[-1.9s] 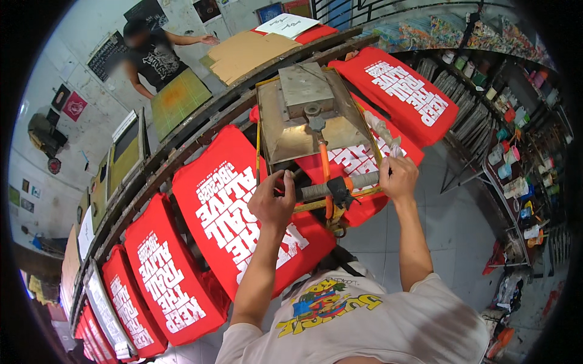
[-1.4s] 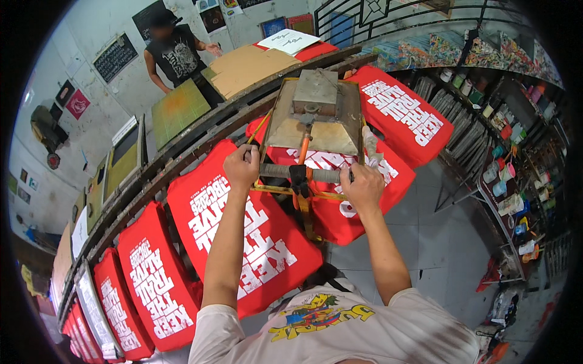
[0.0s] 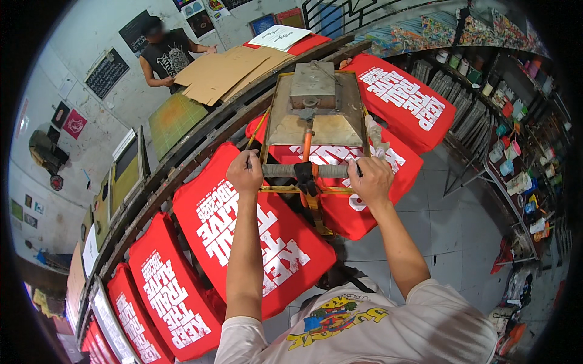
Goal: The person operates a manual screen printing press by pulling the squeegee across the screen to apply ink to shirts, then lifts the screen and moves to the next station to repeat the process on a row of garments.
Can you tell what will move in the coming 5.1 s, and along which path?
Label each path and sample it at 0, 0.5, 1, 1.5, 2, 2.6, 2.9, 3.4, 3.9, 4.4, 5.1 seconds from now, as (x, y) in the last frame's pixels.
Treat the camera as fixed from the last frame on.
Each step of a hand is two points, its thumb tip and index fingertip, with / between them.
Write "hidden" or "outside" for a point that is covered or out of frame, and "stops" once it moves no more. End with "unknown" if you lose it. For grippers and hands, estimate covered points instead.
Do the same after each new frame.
metal flash dryer on yellow wheeled frame: (312, 118) (309, 118) (308, 120) (308, 124) (299, 159) (255, 271) (232, 275) (211, 290) (219, 291) (213, 268) (212, 266)
left hand: (252, 152)/(254, 151) (255, 151)/(256, 151) (256, 151)/(258, 154) (263, 147)/(261, 157) (279, 207)/(275, 222) (303, 325)/(307, 338) (253, 339)/(262, 350) (203, 352)/(208, 361) (210, 351)/(204, 346) (195, 340)/(199, 339) (187, 347)/(192, 346)
right hand: (351, 161)/(360, 170) (353, 161)/(362, 169) (354, 160)/(363, 169) (354, 156)/(362, 161) (373, 183)/(379, 186) (348, 229)/(356, 229) (316, 260)/(325, 259) (277, 339)/(291, 332) (339, 355)/(333, 350) (421, 323)/(412, 329) (421, 277)/(415, 280)

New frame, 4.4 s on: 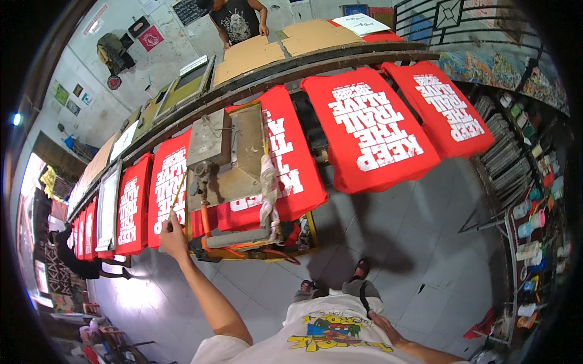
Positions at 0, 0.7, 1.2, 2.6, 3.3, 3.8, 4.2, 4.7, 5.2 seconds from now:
metal flash dryer on yellow wheeled frame: (223, 164) (223, 165) (224, 165) (195, 182) (191, 184) (193, 183) (196, 179) (219, 171) (256, 156)
left hand: (173, 213)/(177, 219) (163, 218)/(168, 223) (162, 219)/(165, 222) (168, 226)/(167, 227) (169, 233)/(178, 238) (167, 234)/(177, 239) (167, 235)/(173, 231) (213, 238)/(214, 249) (240, 233)/(241, 242)
right hand: (373, 316)/(362, 321) (396, 272)/(390, 277) (400, 271)/(396, 271) (229, 251)/(235, 221) (231, 230)/(254, 233) (232, 229)/(252, 233) (232, 230)/(253, 234) (302, 201)/(315, 202) (342, 205)/(358, 209)

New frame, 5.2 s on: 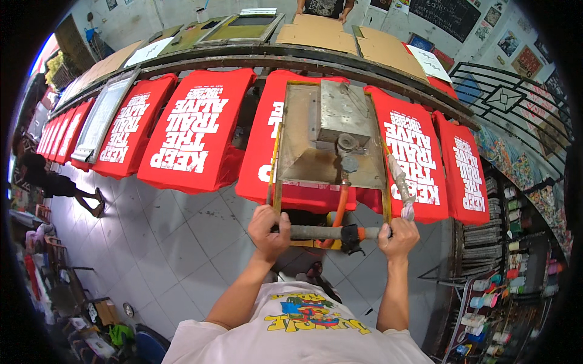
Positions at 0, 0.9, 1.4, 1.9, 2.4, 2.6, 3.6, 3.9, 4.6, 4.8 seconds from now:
metal flash dryer on yellow wheeled frame: (333, 144) (340, 147) (337, 149) (327, 149) (319, 151) (320, 151) (337, 152) (339, 152) (354, 210) (345, 222)
left hand: (284, 213)/(280, 223) (245, 197)/(250, 209) (252, 199)/(255, 211) (259, 201)/(263, 210) (267, 199)/(265, 208) (264, 199)/(264, 208) (262, 195)/(261, 206) (283, 190)/(277, 199) (274, 251)/(264, 260) (268, 277)/(260, 286)
right hand: (383, 225)/(393, 233) (355, 222)/(372, 226) (366, 216)/(376, 227) (377, 217)/(381, 227) (385, 214)/(387, 225) (383, 213)/(386, 226) (371, 205)/(380, 214) (382, 187)/(388, 195) (377, 262)/(387, 270) (374, 278)/(385, 285)

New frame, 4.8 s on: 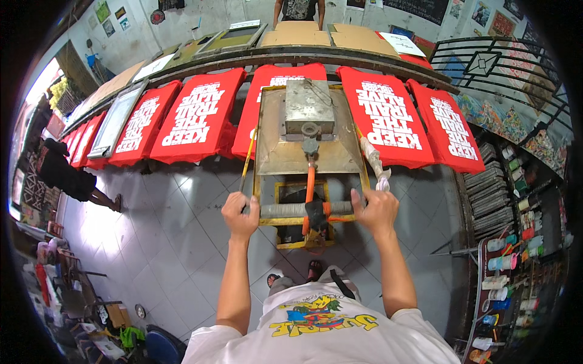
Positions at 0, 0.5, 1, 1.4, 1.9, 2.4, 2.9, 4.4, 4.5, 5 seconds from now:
metal flash dryer on yellow wheeled frame: (308, 135) (302, 138) (303, 138) (304, 137) (303, 136) (291, 133) (269, 144) (261, 137) stops
left hand: (252, 197)/(245, 207) (237, 200)/(238, 210) (236, 199)/(238, 209) (235, 199)/(238, 209) (232, 200)/(235, 209) (220, 184)/(220, 194) (215, 225)/(217, 235) (178, 211)/(185, 220) stops
right hand: (351, 191)/(367, 203) (345, 198)/(358, 210) (346, 201)/(357, 210) (345, 202)/(356, 209) (347, 206)/(363, 205) (336, 192)/(347, 204) (336, 191)/(346, 197) (303, 193)/(313, 201) stops

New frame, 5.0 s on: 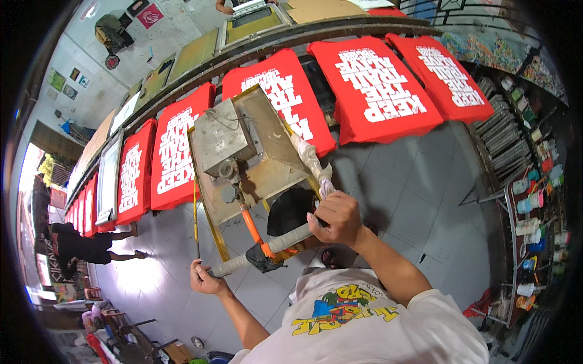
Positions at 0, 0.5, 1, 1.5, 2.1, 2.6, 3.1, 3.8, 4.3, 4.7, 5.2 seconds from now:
metal flash dryer on yellow wheeled frame: (244, 162) (241, 164) (249, 153) (285, 147) (283, 146) (297, 127) (366, 103) (379, 69) (376, 67) (374, 62) (366, 70)
left hand: (196, 265)/(206, 268) (198, 265)/(209, 267) (227, 247)/(235, 255) (274, 244)/(276, 252) (259, 242)/(264, 247) (291, 224)/(292, 232) (382, 190)/(381, 199) (332, 112)/(331, 120) (342, 112)/(342, 117) (343, 112)/(345, 119) (406, 87)/(402, 78)
right hand: (311, 214)/(325, 219) (312, 212)/(327, 217) (339, 163)/(351, 167) (398, 168)/(403, 174) (402, 196)/(410, 202) (412, 153)/(417, 161) (457, 127)/(458, 136) (434, 92)/(436, 100) (439, 96)/(441, 104) (441, 95)/(443, 103) (444, 95)/(443, 101)

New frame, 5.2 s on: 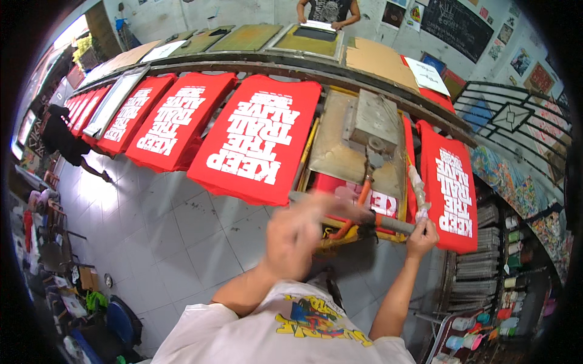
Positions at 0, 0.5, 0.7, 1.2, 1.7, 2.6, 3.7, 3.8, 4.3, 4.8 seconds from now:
metal flash dryer on yellow wheeled frame: (363, 150) (359, 146) (362, 145) (362, 146) (365, 148) (373, 150) (385, 156) (389, 161) (425, 177) (424, 173)
left hand: (320, 224)/(346, 201) outside outside outside (319, 182)/(317, 175) (308, 185)/(308, 189) (318, 203)/(314, 215) (334, 217)/(330, 228) (376, 231)/(372, 241) (365, 213)/(361, 225)
right hand: (424, 218)/(421, 222) (425, 215)/(422, 221) (426, 217)/(423, 224) (426, 217)/(423, 222) (424, 217)/(420, 223) (420, 218)/(419, 227) (432, 220)/(430, 228) (440, 221)/(437, 228) (459, 247)/(457, 255) (453, 238)/(451, 247)

